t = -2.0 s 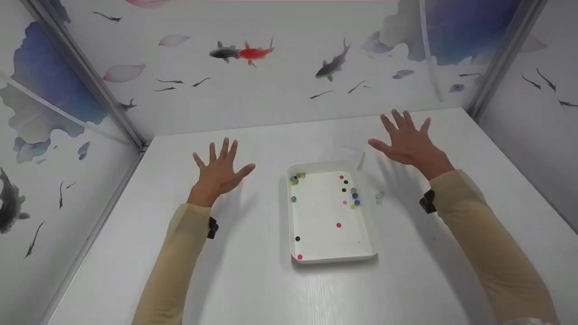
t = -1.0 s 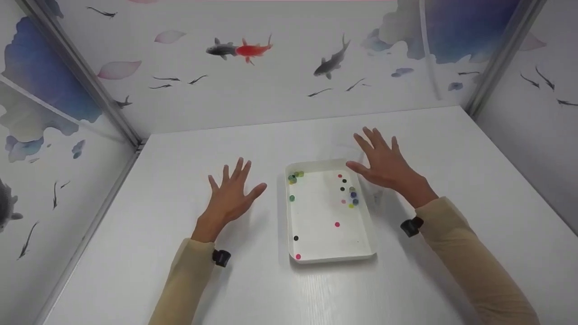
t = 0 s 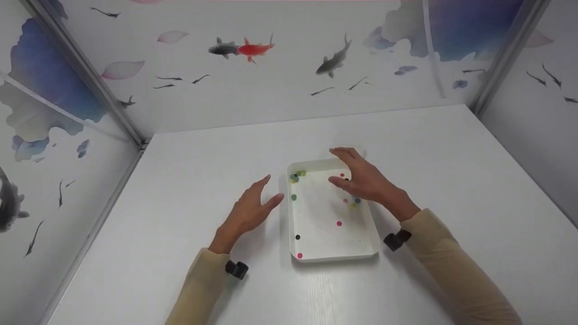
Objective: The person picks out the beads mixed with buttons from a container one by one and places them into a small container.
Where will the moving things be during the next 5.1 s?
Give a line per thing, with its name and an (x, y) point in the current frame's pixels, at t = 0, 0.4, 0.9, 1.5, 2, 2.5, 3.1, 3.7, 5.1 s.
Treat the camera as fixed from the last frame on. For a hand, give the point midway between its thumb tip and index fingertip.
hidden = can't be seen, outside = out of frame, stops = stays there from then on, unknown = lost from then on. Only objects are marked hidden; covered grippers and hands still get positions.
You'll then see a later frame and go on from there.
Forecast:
left hand: (280, 187) (285, 191) (296, 204) stops
right hand: (334, 167) (330, 168) (325, 167) (314, 171) (308, 177) (304, 182) (301, 190) (299, 195) (298, 198)

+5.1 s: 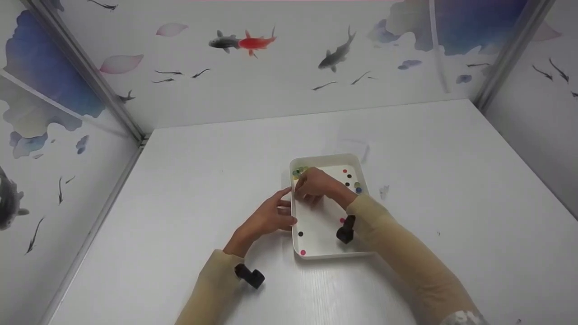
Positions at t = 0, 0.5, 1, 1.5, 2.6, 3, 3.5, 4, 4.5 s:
teal glass bead: hidden (302, 188) (311, 176) (321, 165) (354, 134) (359, 135) (362, 135) hidden hidden
right hand: (301, 194) (306, 191) (314, 177) (325, 166) (356, 135) (361, 136) stops

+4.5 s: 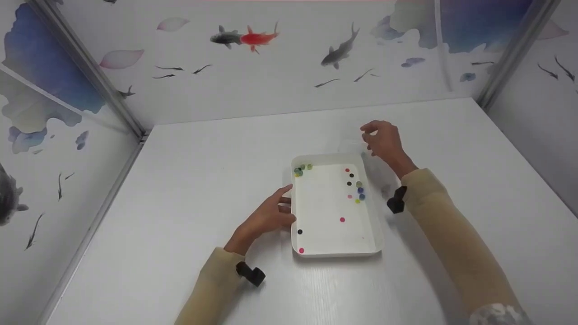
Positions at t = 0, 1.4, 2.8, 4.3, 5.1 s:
right hand: (366, 134) (336, 133) (321, 156) (316, 169) (316, 170)

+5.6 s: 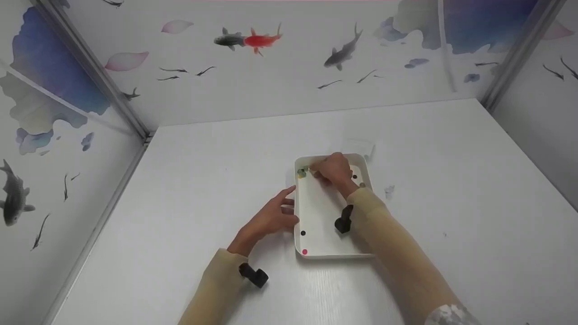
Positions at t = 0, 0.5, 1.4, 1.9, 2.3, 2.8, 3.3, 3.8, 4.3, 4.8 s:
yellow-green glass bead: (312, 169) (313, 168) (317, 164) (324, 159) (332, 151) (349, 138) (359, 136) (365, 137) (365, 140) (367, 142)
right hand: (319, 171) (319, 170) (322, 164) (330, 157) (338, 148) (354, 137) (363, 134) stops

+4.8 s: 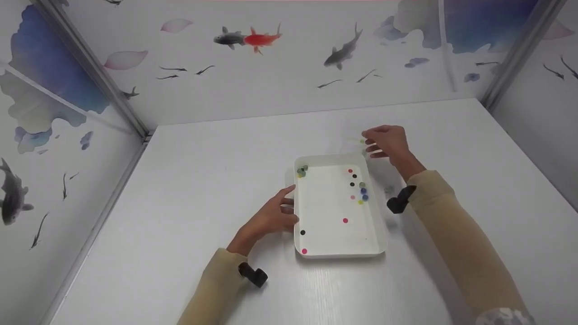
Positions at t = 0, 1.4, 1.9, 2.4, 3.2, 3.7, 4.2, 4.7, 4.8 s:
right hand: (368, 135) (336, 146) (326, 152) (318, 159) (313, 167) (310, 169) (308, 172) stops

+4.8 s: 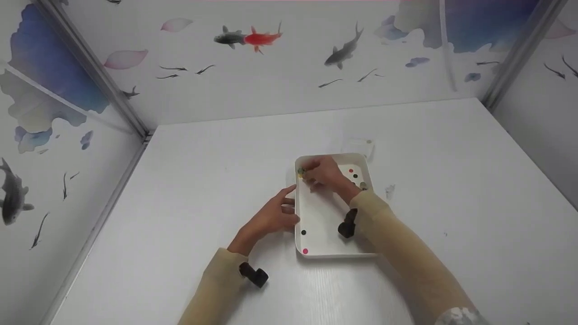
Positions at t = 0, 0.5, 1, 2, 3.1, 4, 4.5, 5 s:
green glass bead: (303, 172) (304, 172) (303, 172) (310, 164) (329, 147) (357, 133) (363, 133) hidden
right hand: (308, 174) (307, 174) (307, 174) (313, 164) (333, 148) (360, 134) (366, 134) (368, 136)

